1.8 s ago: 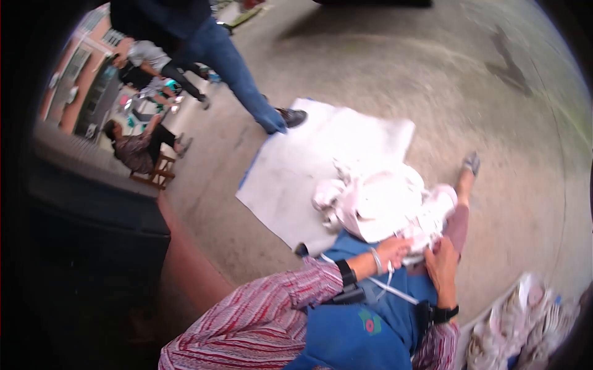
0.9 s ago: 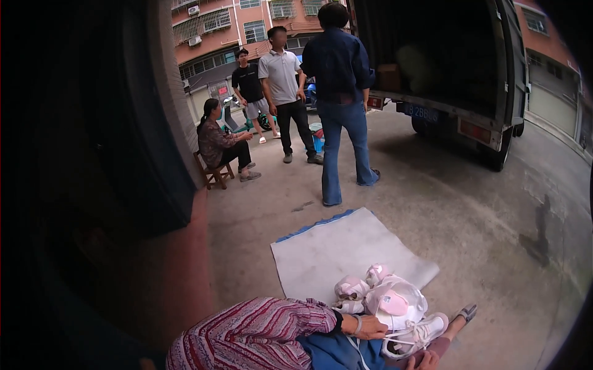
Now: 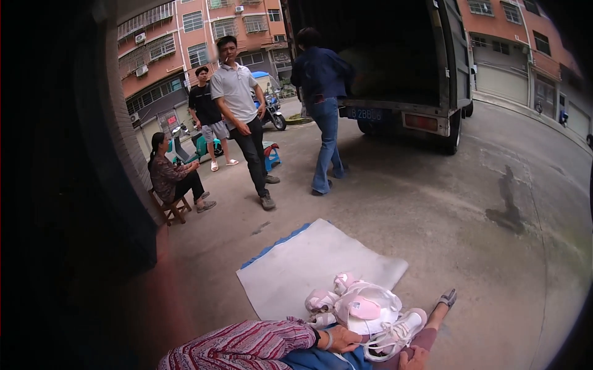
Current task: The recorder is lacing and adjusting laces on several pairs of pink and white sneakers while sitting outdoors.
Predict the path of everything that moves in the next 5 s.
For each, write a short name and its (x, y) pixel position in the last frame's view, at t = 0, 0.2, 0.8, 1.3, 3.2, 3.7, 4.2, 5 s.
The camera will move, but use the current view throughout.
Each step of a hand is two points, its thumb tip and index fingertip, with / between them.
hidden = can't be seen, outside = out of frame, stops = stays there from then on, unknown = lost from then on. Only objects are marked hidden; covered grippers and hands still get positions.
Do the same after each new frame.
left hand: (356, 347)/(355, 344) (353, 346)/(351, 343) (355, 346)/(351, 343) (357, 344)/(357, 341) (360, 354)/(359, 351) (362, 345)/(362, 343) (370, 355)/(362, 359) (350, 335)/(348, 334)
right hand: (404, 353)/(413, 347) (398, 354)/(408, 348) (401, 353)/(410, 346) (404, 351)/(413, 344) (368, 358)/(366, 353) (368, 353)/(375, 343) (375, 354)/(371, 349) (404, 366)/(397, 367)

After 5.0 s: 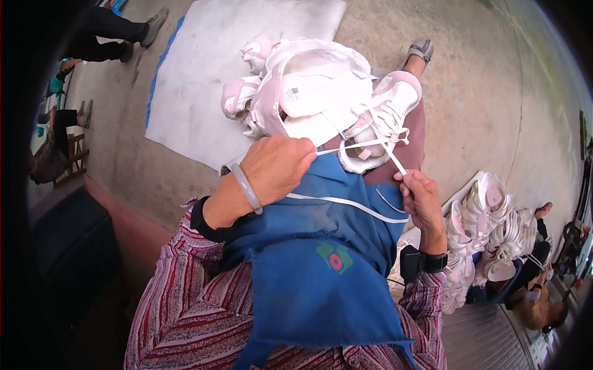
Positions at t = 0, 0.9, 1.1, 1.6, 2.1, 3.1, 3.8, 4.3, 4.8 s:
left hand: (311, 157)/(306, 154) (306, 115)/(291, 111) (306, 105)/(294, 102) (302, 95)/(293, 96) (317, 102)/(317, 100) (309, 105)/(292, 116) (334, 86)/(332, 93) (342, 123)/(337, 121) (345, 113)/(336, 114)
right hand: (407, 175)/(397, 177) (407, 188)/(398, 193) (400, 184)/(399, 182) (401, 186)/(396, 185) (398, 176)/(404, 169) (420, 169)/(414, 166) (400, 200)/(398, 191) (390, 170)/(390, 162) (386, 155)/(386, 148)

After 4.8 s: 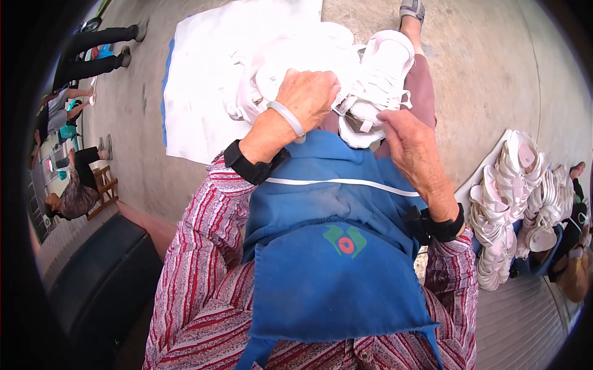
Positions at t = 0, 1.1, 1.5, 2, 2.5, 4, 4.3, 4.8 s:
pink and white sneaker with white laces: (376, 88) (379, 80) (377, 81) (377, 78) (381, 89) (379, 76) (379, 76) (370, 70)
left hand: (336, 89)/(330, 92) (344, 86)/(339, 82) (344, 95)/(341, 89) (343, 100)/(349, 90) (351, 106)/(349, 102) (379, 122)/(377, 117) (378, 117)/(381, 117) (354, 80)/(351, 82)
right hand: (389, 123)/(387, 115) (361, 108)/(362, 107) (361, 107)/(363, 106) (358, 106)/(361, 104) (393, 81)/(397, 81) (397, 121)/(399, 120) (389, 123)/(391, 117) (407, 123)/(421, 105)

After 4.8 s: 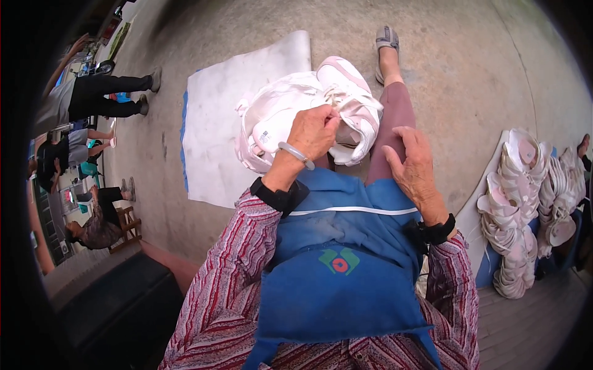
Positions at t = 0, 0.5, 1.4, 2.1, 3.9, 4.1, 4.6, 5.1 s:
pink and white sneaker with white laces: (350, 109) (351, 120) (350, 133) (285, 155) (324, 138) (324, 132) (313, 137) (313, 140)
left hand: (338, 120)/(336, 123) (321, 126)/(321, 125) (297, 147)/(293, 125) (289, 200)/(280, 176) (303, 188)/(301, 171) (253, 187)/(235, 172) (156, 161)/(139, 137) (169, 174)/(158, 153)
right hand: (389, 150)/(397, 131) (365, 150)/(376, 116) (365, 143)/(382, 120) (325, 183)/(311, 122) (337, 150)/(327, 143) (337, 147)/(330, 137) (330, 154)/(321, 123) (326, 156)/(318, 126)

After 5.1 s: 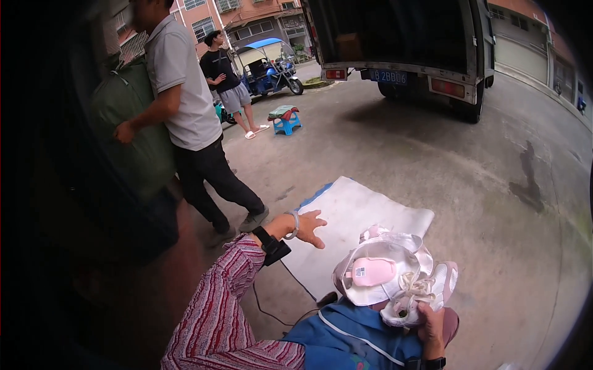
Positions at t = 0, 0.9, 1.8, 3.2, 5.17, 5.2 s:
pink and white sneaker with white laces: (419, 295) (421, 298) (419, 295) (423, 298) (420, 270) (416, 269)
left hand: (326, 231)/(325, 211) (344, 226)/(346, 209) (361, 278)/(350, 281) (363, 322)/(353, 320) (389, 239)/(391, 231) (389, 241)/(392, 233)
right hand: (421, 306)/(424, 291) (421, 306)/(425, 290) (415, 302)/(414, 294) (423, 304)/(424, 296) (420, 269)/(422, 259) (416, 268)/(418, 258)

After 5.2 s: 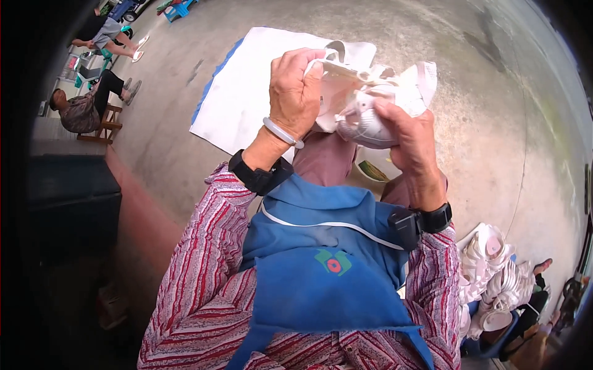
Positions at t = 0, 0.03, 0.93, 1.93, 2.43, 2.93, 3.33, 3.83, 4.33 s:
pink and white sneaker with white laces: (380, 104) (374, 103) (371, 103) (384, 114) (390, 116) (382, 117) (370, 101) (360, 107) (344, 106)
left hand: (319, 64)/(321, 54) (320, 66)/(322, 55) (344, 123)/(350, 101) (309, 145)/(298, 129) (305, 179)/(297, 164) (307, 184)/(309, 181) (295, 173)/(297, 167) (283, 178)/(279, 183) (288, 216)/(280, 225)
right hand: (381, 102)/(379, 89) (373, 100)/(372, 87) (376, 111)/(372, 104) (416, 114)/(404, 106) (416, 112)/(411, 105) (404, 120)/(395, 108) (384, 145)/(385, 112) (371, 123)/(363, 115) (357, 121)/(350, 92)

